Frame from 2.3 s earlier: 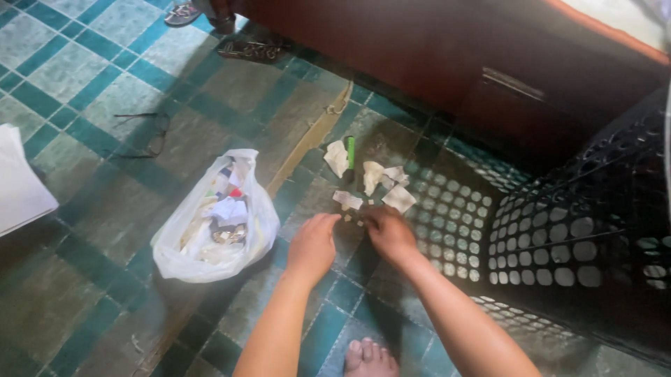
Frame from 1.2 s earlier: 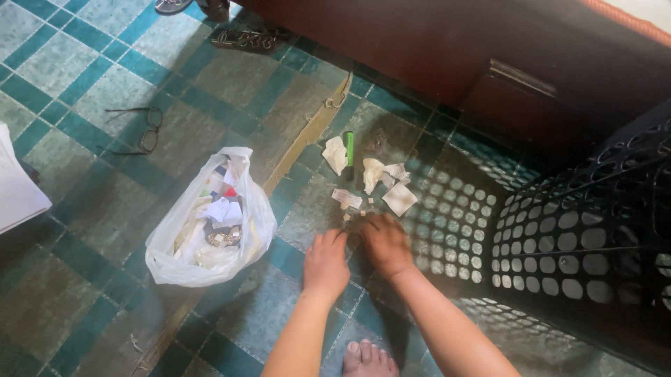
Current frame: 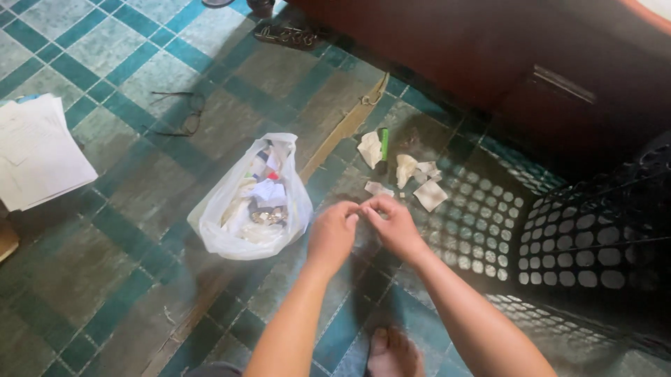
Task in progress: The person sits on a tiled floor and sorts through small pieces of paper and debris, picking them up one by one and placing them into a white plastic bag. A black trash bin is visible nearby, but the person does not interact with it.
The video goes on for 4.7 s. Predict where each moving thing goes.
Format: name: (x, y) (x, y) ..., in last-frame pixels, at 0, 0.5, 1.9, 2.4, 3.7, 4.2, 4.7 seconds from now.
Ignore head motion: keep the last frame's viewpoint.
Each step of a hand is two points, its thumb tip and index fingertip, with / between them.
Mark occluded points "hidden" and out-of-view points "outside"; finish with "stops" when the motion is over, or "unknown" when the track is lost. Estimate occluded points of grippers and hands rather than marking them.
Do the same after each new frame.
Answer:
left hand: (356, 216)/(356, 209) (292, 202)/(288, 202) (337, 197)/(340, 180) (356, 212)/(360, 196) (361, 223)/(365, 210) (357, 196)/(357, 192) (287, 185)/(287, 181)
right hand: (365, 211)/(363, 210) (300, 199)/(300, 196) (372, 186)/(366, 173) (388, 205)/(382, 198) (384, 202)/(384, 199) (363, 196)/(366, 194) (297, 184)/(300, 182)

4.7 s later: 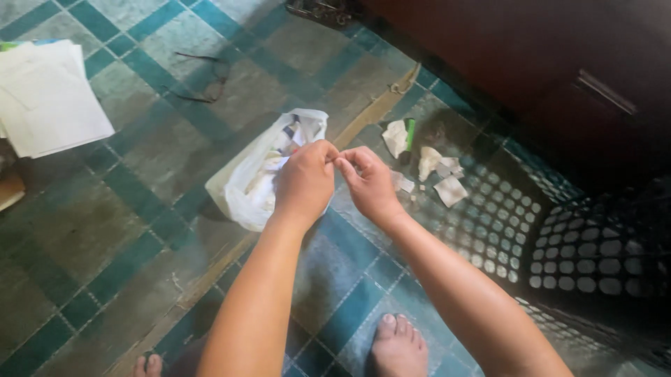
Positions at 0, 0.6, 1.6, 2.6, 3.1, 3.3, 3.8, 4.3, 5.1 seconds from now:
left hand: (332, 161)/(332, 157) (293, 185)/(301, 171) (383, 206)/(395, 193) (385, 219)/(392, 206) (381, 219)/(388, 207) (380, 222)/(385, 209) (376, 229)/(380, 217) (375, 225)/(381, 206) (323, 178)/(330, 164)
right hand: (339, 162)/(340, 160) (314, 180)/(307, 171) (409, 206)/(401, 192) (405, 209)/(406, 204) (399, 210)/(402, 204) (397, 211)/(399, 207) (392, 212)/(395, 209) (389, 208)/(394, 206) (332, 170)/(336, 166)

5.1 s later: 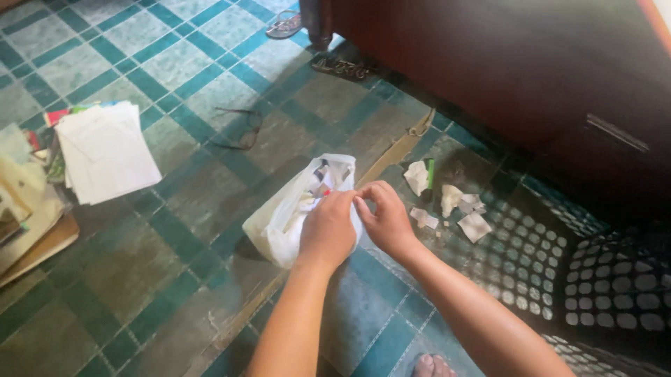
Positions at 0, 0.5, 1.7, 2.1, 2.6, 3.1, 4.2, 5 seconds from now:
left hand: (349, 208)/(354, 195) (312, 229)/(317, 216) (422, 226)/(430, 211) (435, 238)/(439, 225) (432, 250)/(435, 235) (432, 249)/(433, 233) (360, 225)/(367, 210) (355, 238)/(359, 219)
right hand: (356, 201)/(360, 198) (335, 217)/(333, 212) (457, 222)/(453, 218) (457, 231)/(455, 221) (455, 230)/(456, 224) (454, 227)/(456, 224) (366, 214)/(370, 212) (371, 229)/(369, 224)

